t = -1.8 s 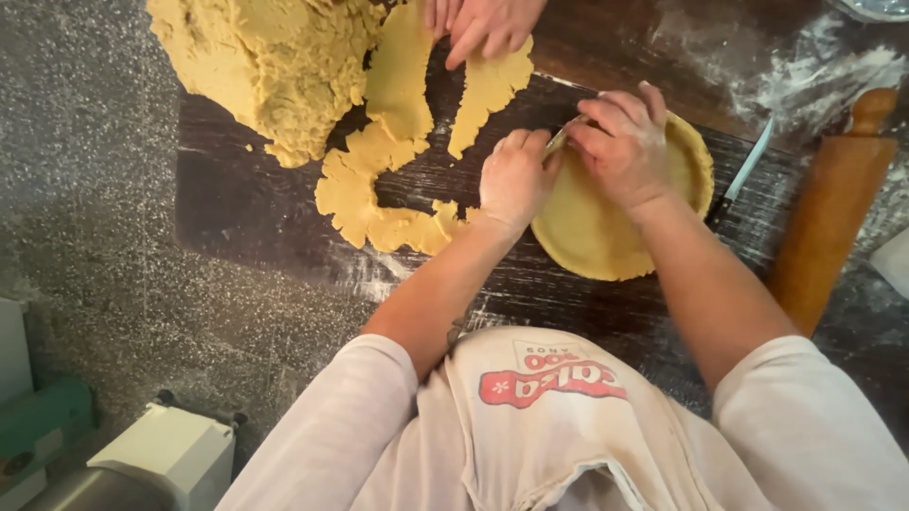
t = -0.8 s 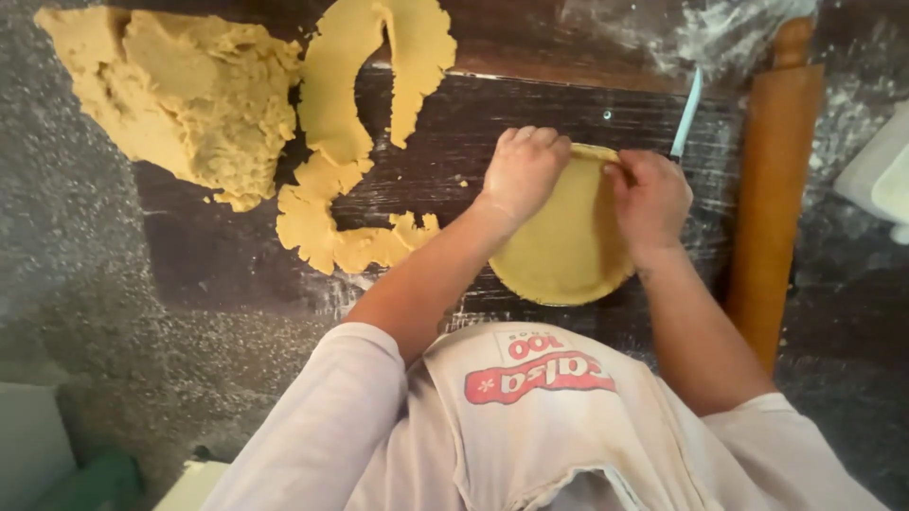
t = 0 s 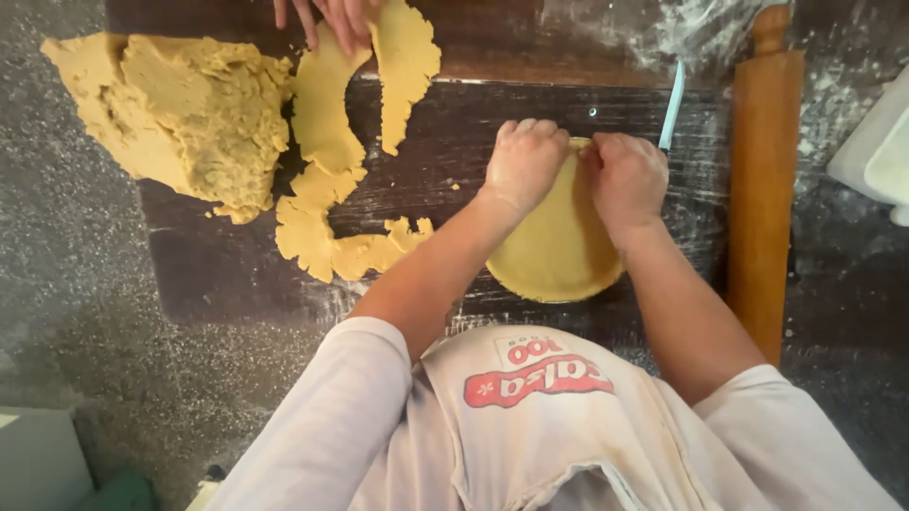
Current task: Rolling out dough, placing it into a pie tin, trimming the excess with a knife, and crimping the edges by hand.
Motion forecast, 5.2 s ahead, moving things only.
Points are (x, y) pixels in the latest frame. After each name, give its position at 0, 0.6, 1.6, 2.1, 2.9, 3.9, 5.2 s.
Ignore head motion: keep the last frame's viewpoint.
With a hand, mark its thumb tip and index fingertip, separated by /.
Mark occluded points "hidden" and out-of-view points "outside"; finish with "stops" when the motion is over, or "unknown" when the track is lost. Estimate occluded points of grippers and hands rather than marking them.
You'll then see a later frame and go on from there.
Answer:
left hand: (563, 141)/(560, 142) (553, 146)/(555, 141) (552, 153)/(550, 153) (547, 155)/(545, 155) (509, 133)/(502, 108) (551, 155)/(553, 153) (526, 134)/(516, 125)
right hand: (592, 146)/(595, 140) (569, 168)/(569, 130) (585, 165)/(593, 159) (583, 170)/(591, 156) (579, 163)/(583, 159) (583, 156)/(578, 160) (573, 148)/(574, 145)

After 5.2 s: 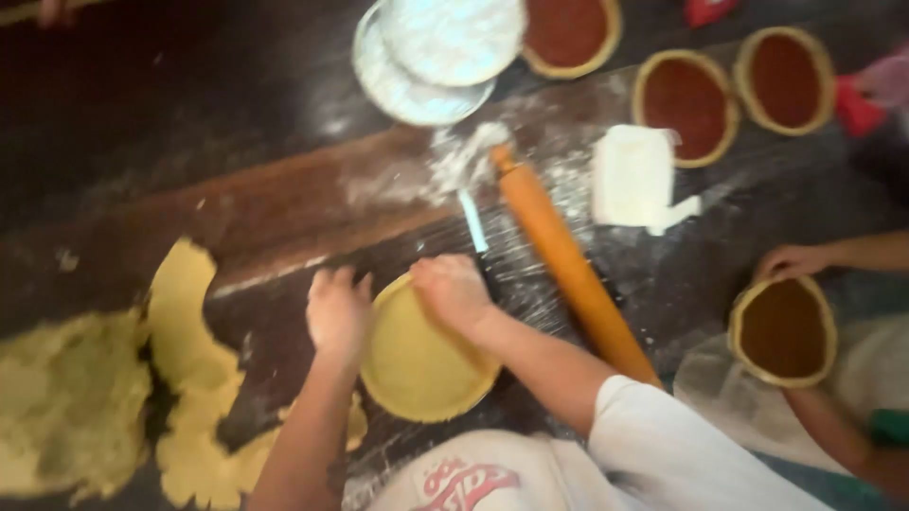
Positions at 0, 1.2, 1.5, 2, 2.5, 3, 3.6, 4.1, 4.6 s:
left hand: (378, 287)/(368, 283) (393, 291)/(395, 287) (400, 291)/(395, 284) (398, 294)/(395, 296) (397, 296)/(393, 300) (397, 288)/(390, 295) (375, 354)/(352, 321) (358, 350)/(342, 320) (379, 355)/(350, 330)
right hand: (420, 282)/(420, 279) (416, 283)/(414, 277) (415, 283)/(414, 277) (416, 285)/(417, 281) (414, 311)/(401, 278) (412, 308)/(408, 264) (467, 337)/(462, 281) (493, 347)/(493, 300) (439, 321)/(443, 274)

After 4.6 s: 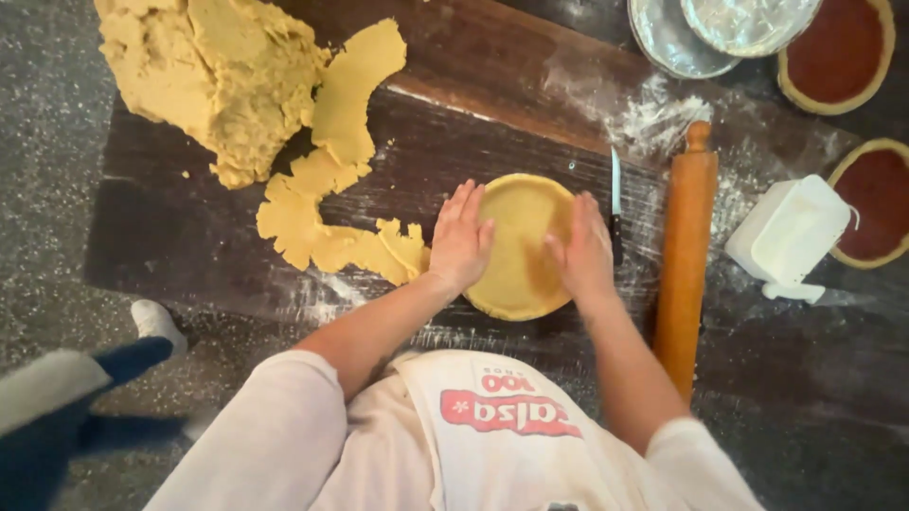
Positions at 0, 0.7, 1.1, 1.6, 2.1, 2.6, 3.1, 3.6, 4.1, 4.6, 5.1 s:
pie tin lined with dough: (521, 246) (528, 283) (523, 286) (544, 282) (544, 279) (543, 279) (544, 278) (542, 276) (541, 282) stops
left hand: (490, 227)/(481, 189) (497, 250)/(489, 209) (488, 283)/(485, 238) (512, 249)/(516, 206) (512, 260)/(514, 216) (524, 218)/(525, 217) (529, 220)/(521, 214) (516, 229)/(501, 223) (495, 247)/(485, 238) (490, 266)/(482, 253) (478, 263)/(482, 243)
right hand: (551, 236)/(583, 198) (563, 265)/(602, 238) (528, 249)/(558, 202) (592, 291)/(615, 268) (549, 250)/(581, 208) (537, 214)/(539, 203) (545, 222)/(546, 203) (579, 236)/(595, 212) (591, 269)/(608, 256) (591, 311)/(605, 299) (522, 298)/(543, 260)

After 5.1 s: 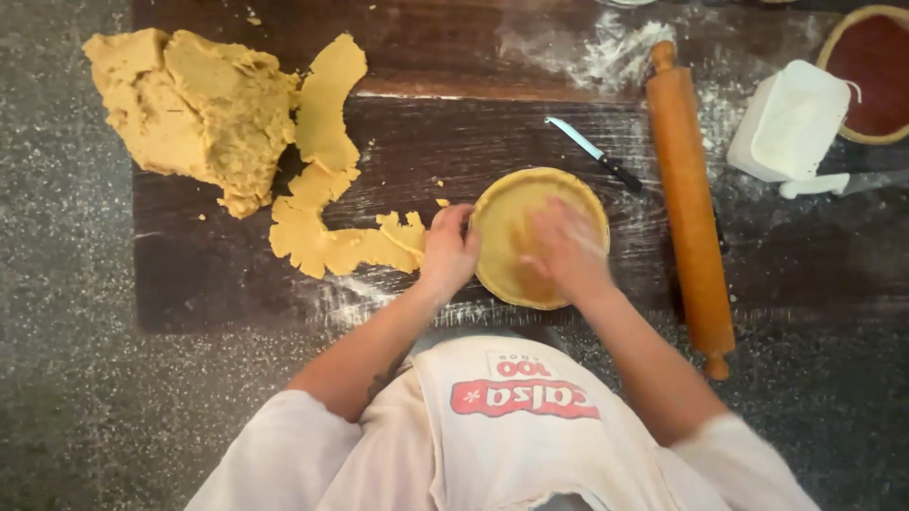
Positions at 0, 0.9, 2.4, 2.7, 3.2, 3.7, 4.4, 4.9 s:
pie tin lined with dough: (540, 238) (539, 240) (532, 235) (531, 233) (533, 241) (546, 248) (652, 310) (839, 293)
left hand: (474, 230)/(475, 212) (467, 250)/(467, 235) (438, 273)/(440, 261) (431, 274)/(432, 263) (465, 268)/(467, 258) (506, 201)/(499, 186) (631, 282)/(629, 260) (714, 280)/(707, 264)
right hand: (528, 255)/(538, 213) (491, 241)/(489, 192) (485, 245)/(504, 198) (489, 258)/(502, 207) (491, 260)/(506, 210) (551, 263)/(562, 231) (659, 356)/(642, 339) (874, 336)/(861, 325)

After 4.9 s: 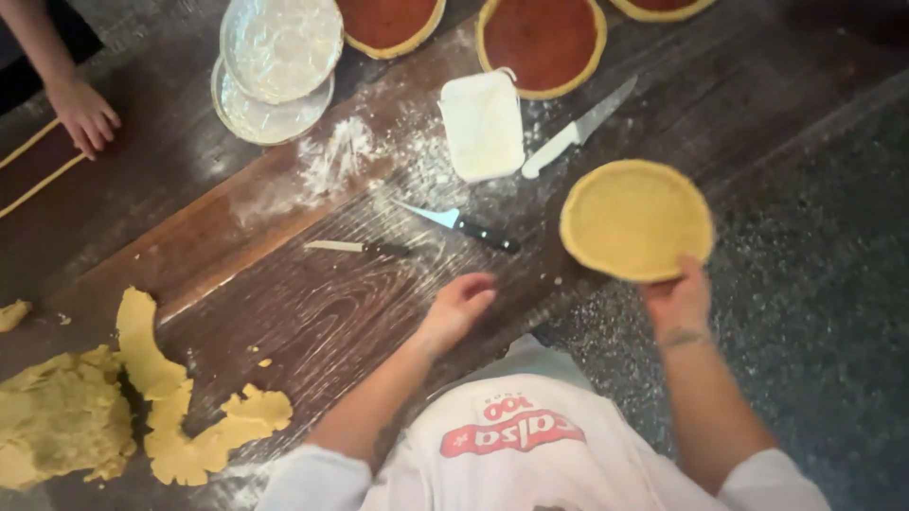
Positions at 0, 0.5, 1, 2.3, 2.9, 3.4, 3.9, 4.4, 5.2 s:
rolled dough scraps: (169, 412) (169, 412) (169, 412) (270, 359) (231, 369) (237, 357) (193, 371) (198, 361) (219, 393)
left hand: (492, 294)/(490, 279) (366, 429)/(367, 421) outside/(205, 507) (309, 399)/(271, 346) (285, 371)/(271, 351) (286, 340)/(256, 328) (274, 355)/(230, 318) (279, 368)/(240, 354) (315, 376)/(276, 357)
right hand: (681, 243)/(678, 234) (638, 134)/(623, 132) (244, 351)/(239, 337) (309, 374)/(309, 341) (258, 355)/(265, 331) (358, 340)/(347, 321) (248, 317)/(239, 293) (290, 364)/(271, 349) (315, 368)/(306, 354)

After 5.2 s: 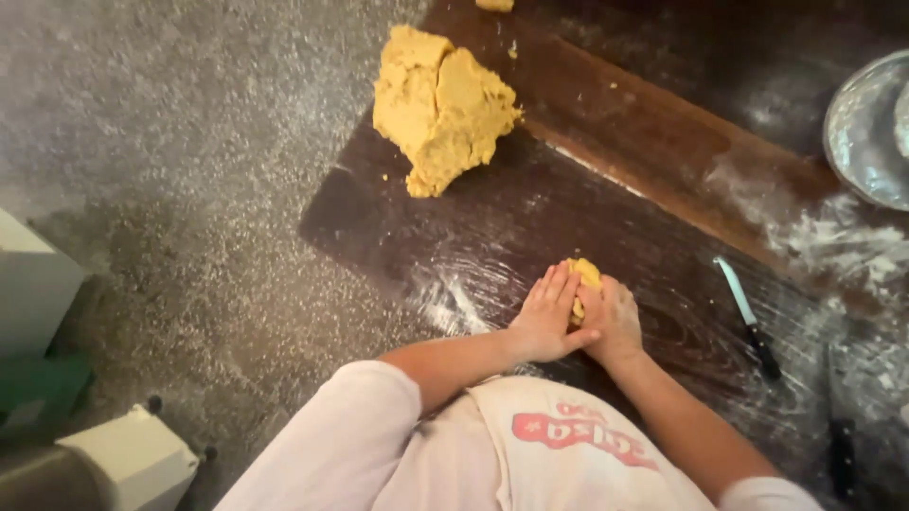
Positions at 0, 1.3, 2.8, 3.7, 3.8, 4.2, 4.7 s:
rolled dough scraps: (581, 288) (581, 305) stops
small black-handled knife: (748, 318) (457, 151) (478, 187) (447, 138) (452, 123) stops
thick chunk of dough: hidden hidden (415, 171) (380, 169) (378, 184) (523, 275) (569, 289)
left hand: (600, 341)/(575, 276) (443, 180)/(427, 157) (434, 193)/(414, 181) (380, 183)/(374, 163) (373, 203)/(369, 179) (504, 297)/(527, 283) (597, 374)/(639, 335)
right hand: (572, 311)/(581, 294) (475, 157)/(483, 161) (475, 201)/(487, 201) (427, 129)/(449, 124) (446, 97)/(453, 55) (699, 311)/(708, 293) (694, 396)/(694, 375)

